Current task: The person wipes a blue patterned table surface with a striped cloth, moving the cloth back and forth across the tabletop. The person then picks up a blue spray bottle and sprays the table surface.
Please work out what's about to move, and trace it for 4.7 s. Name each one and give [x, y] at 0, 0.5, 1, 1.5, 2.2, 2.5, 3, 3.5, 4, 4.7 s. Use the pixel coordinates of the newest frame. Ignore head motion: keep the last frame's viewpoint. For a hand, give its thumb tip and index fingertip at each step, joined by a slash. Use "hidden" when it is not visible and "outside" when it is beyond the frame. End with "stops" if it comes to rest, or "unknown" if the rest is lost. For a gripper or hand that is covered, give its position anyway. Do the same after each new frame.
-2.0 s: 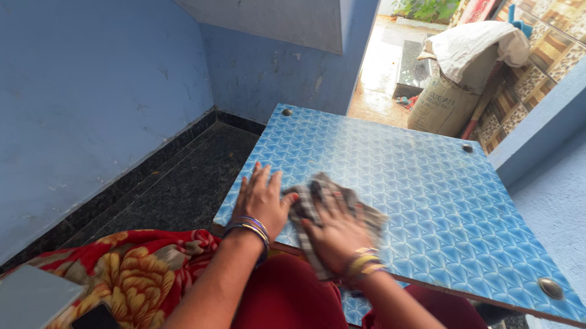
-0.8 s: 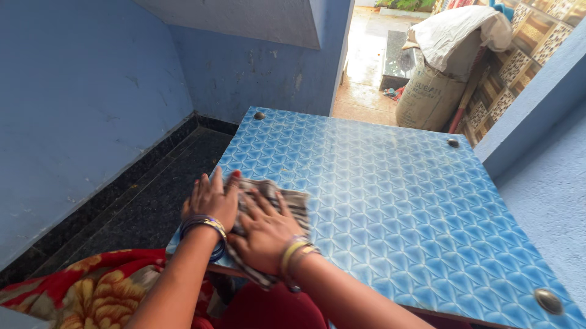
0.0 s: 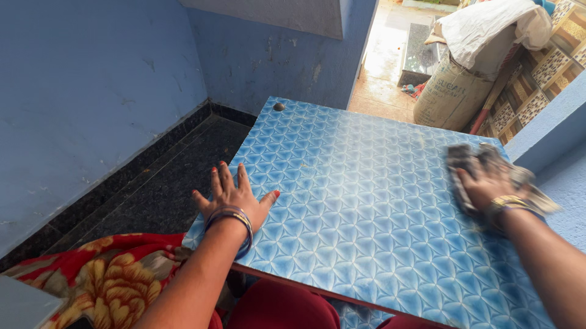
black and white striped cloth: [493, 180] [402, 198] [271, 162] [378, 145] [274, 119] [275, 111] [320, 119] [455, 161] [375, 225] [448, 186]
left hand: [276, 193]/[240, 165] [262, 169]/[238, 166] [249, 129]/[214, 134] [265, 139]/[234, 126] [257, 122]/[226, 123] [261, 124]/[233, 126] [263, 128]/[233, 119] [287, 139]/[270, 113] [353, 145]/[325, 134] [344, 146]/[321, 136]
right hand: [461, 170]/[474, 156] [370, 200]/[373, 162] [238, 171]/[241, 149] [352, 137]/[364, 122] [250, 119]/[260, 105] [252, 105]/[261, 96] [300, 114]/[312, 97] [422, 153]/[446, 141] [356, 234]/[355, 205] [453, 182]/[435, 160]

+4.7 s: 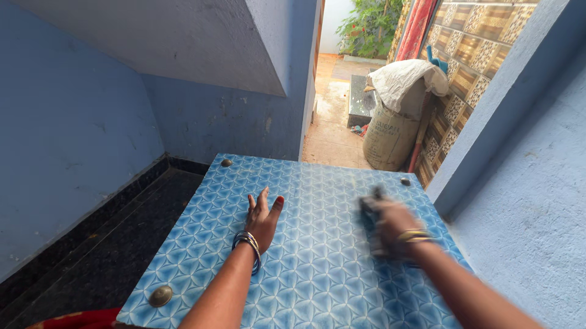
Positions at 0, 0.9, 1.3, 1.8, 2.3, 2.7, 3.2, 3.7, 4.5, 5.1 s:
black and white striped cloth: [383, 222] [449, 249] [265, 232] [359, 269] [390, 247] [379, 229] [452, 275] [475, 312] [408, 209] [405, 179]
left hand: [281, 197]/[264, 187] [247, 220]/[237, 211] [209, 209]/[195, 204] [221, 209]/[198, 210] [345, 217]/[321, 195] [425, 248]/[382, 215] [478, 306]/[473, 272] outside/[501, 309] [442, 221]/[420, 195] [429, 182]/[416, 169]
right hand: [386, 218]/[368, 199] [445, 252]/[446, 230] [258, 250]/[238, 224] [349, 287]/[326, 272] [412, 235]/[408, 230] [473, 273]/[470, 264] [496, 309]/[476, 298] [486, 281]/[471, 287] [464, 276]/[465, 262] [482, 273]/[477, 265]

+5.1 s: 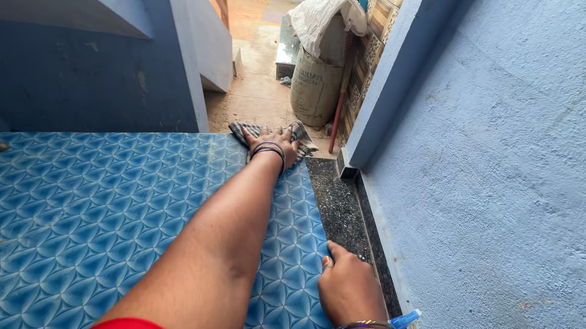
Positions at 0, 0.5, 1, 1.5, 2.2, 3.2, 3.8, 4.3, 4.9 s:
black and white striped cloth: [273, 142] [280, 174] [283, 189] [285, 147] [276, 163] [223, 210] [316, 238] [121, 190] [284, 164]
left hand: [298, 142]/[289, 127] [306, 191]/[311, 167] [313, 201]/[313, 171] [311, 154]/[302, 128] [295, 172]/[280, 147] [257, 220]/[228, 186] [320, 236]/[319, 224] [141, 196]/[112, 171] [306, 168]/[275, 139]
right hand: [327, 257]/[331, 244] [329, 257]/[327, 246] [323, 266]/[329, 241] [325, 265]/[329, 241] [322, 264]/[330, 243] [329, 259]/[330, 238] [381, 245]/[382, 229] [317, 256]/[326, 231] [322, 262]/[330, 236]

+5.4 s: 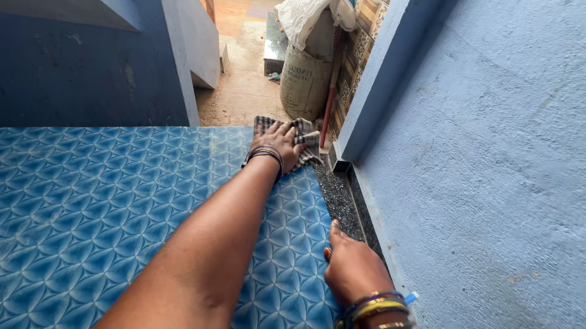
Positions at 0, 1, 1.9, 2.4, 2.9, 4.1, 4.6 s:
black and white striped cloth: [286, 142] [289, 145] [213, 152] [47, 165] [202, 173] [117, 202] [248, 212]
left hand: [303, 146]/[292, 125] [311, 148]/[289, 120] [239, 153]/[206, 127] [77, 160]/[7, 143] [225, 178]/[190, 149] [150, 203]/[99, 180] [269, 217]/[241, 180]
right hand: [337, 253]/[334, 216] [333, 246]/[339, 215] [329, 249]/[330, 219] [330, 253]/[333, 219] [334, 251]/[333, 222] [288, 234]/[287, 216] [298, 226]/[301, 210]

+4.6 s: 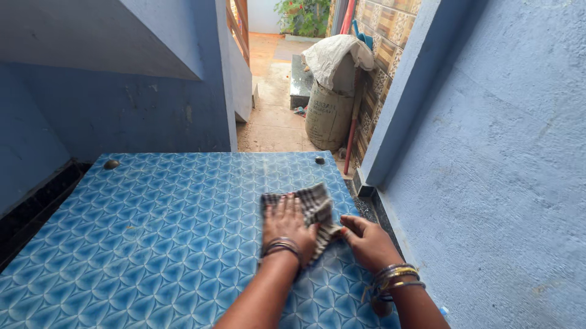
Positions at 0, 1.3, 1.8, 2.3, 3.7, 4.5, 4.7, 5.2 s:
black and white striped cloth: [299, 218] [398, 228] [251, 200] [350, 217] [311, 227] [236, 225] [164, 288] [199, 249]
left hand: [316, 222]/[292, 193] [382, 225]/[385, 213] [252, 196]/[240, 175] [374, 236]/[354, 186] [316, 242]/[305, 211] [80, 281]/[67, 246] [50, 299]/[26, 262] outside
right hand: [341, 228]/[341, 217] [417, 205]/[411, 197] [379, 215]/[376, 209] [369, 224]/[370, 209] [354, 218]/[351, 205] [220, 252]/[225, 217] outside/[169, 284] [170, 275]/[198, 231]

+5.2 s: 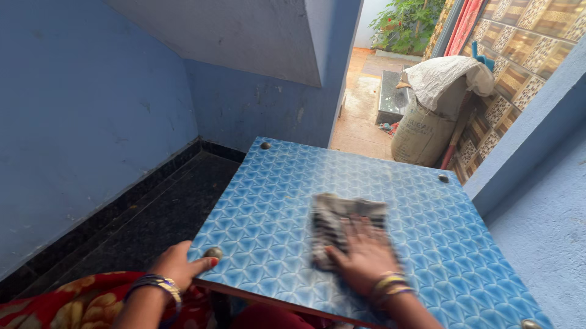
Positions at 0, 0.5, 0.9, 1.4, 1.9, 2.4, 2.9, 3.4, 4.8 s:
black and white striped cloth: [351, 233] [218, 236] [230, 254] [225, 244] [234, 256] [211, 249] [381, 214] [238, 222] [344, 230]
left hand: [219, 260]/[190, 246] [165, 215]/[187, 244] [169, 210]/[179, 237] [169, 207]/[181, 230] [170, 207]/[183, 229] [155, 209]/[176, 225] [211, 233]/[201, 247] [208, 216]/[192, 206] [243, 219]/[218, 196]
right hand: [329, 248]/[347, 217] [185, 254]/[191, 222] [215, 279]/[215, 247] [199, 252]/[204, 227] [214, 286]/[214, 251] [179, 267]/[180, 249] [364, 220]/[373, 200] [220, 242]/[219, 218] [366, 223]/[375, 216]

